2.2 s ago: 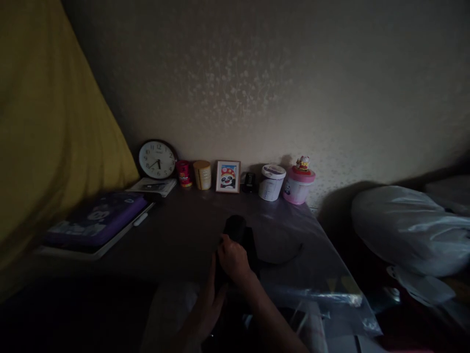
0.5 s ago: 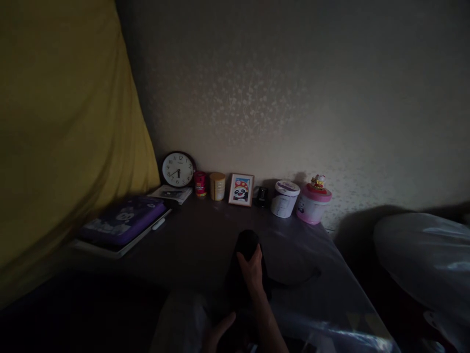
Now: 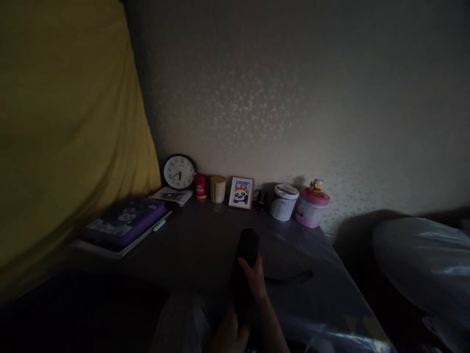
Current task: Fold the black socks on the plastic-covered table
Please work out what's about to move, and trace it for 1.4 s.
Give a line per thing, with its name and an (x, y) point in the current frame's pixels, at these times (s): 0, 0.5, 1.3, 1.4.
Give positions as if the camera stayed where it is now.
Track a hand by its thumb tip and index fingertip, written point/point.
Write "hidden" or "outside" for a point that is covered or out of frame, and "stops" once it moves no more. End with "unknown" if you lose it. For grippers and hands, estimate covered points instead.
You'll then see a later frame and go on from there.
left hand: (244, 324)/(236, 303) (249, 324)/(246, 313) (239, 335)/(232, 305) (240, 334)/(234, 304)

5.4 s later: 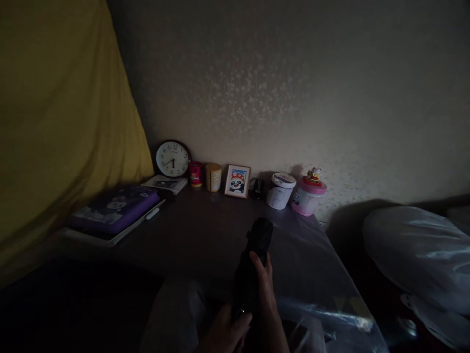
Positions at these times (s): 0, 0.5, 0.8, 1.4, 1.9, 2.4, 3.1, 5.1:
black folding umbrella: (250, 269) (246, 269) (242, 266) (236, 263) (231, 269) (233, 274) (228, 269) (224, 267)
left hand: (246, 311)/(245, 308) (242, 291)/(235, 268) (246, 286)/(241, 260) (238, 281)/(231, 255) (230, 286)/(224, 256) (234, 291)/(231, 255) (230, 278)/(226, 256) (219, 292)/(206, 256)
right hand: (252, 252)/(256, 245) (251, 254)/(257, 245) (248, 255)/(254, 244) (245, 257)/(239, 253) (239, 265)/(234, 263) (237, 257)/(231, 254) (255, 250)/(253, 246) (230, 251)/(225, 253)

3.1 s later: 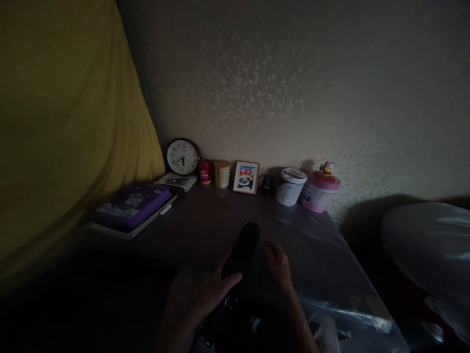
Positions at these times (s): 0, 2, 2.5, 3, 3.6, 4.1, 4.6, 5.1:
black folding umbrella: (238, 264) (235, 262) (231, 260) (232, 256) (236, 261) (238, 262) (241, 261) (248, 252)
left hand: (240, 273)/(236, 252) (231, 285)/(217, 251) (216, 279)/(215, 251) unknown
right hand: (265, 246)/(263, 242) (240, 247)/(235, 249) (255, 245)/(248, 243) (264, 247)/(258, 241) (259, 251)/(243, 248) (254, 253)/(238, 241) (269, 257)/(256, 253) (296, 253)/(294, 250)

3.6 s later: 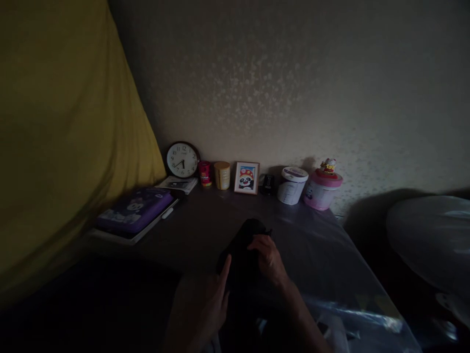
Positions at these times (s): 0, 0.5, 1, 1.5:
black folding umbrella: (239, 263) (241, 264) (244, 263) (252, 253)
right hand: (262, 252)/(246, 249) (257, 254)/(241, 242) (273, 258)/(260, 254) (300, 252)/(298, 249)

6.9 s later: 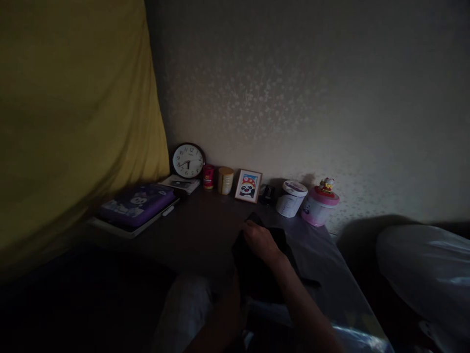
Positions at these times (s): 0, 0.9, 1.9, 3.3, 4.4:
left hand: (249, 297)/(246, 285) (245, 307)/(249, 270) (250, 304)/(242, 268) (248, 312)/(244, 276) (247, 304)/(247, 267)
right hand: (245, 232)/(240, 232) (242, 246)/(235, 244) (261, 229)/(260, 230) (254, 240)/(255, 246) (252, 258)/(247, 258)

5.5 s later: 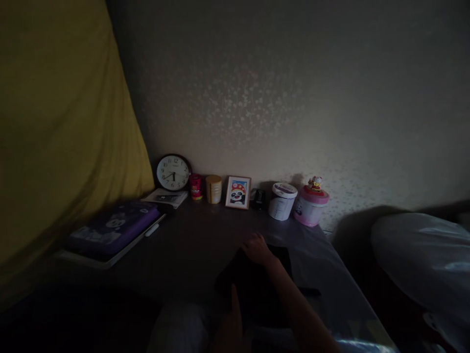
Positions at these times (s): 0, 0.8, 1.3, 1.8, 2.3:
right hand: (241, 244)/(241, 247) (284, 277)/(283, 275) (254, 252)/(254, 244) (236, 260)/(240, 247) (234, 261)/(235, 250)

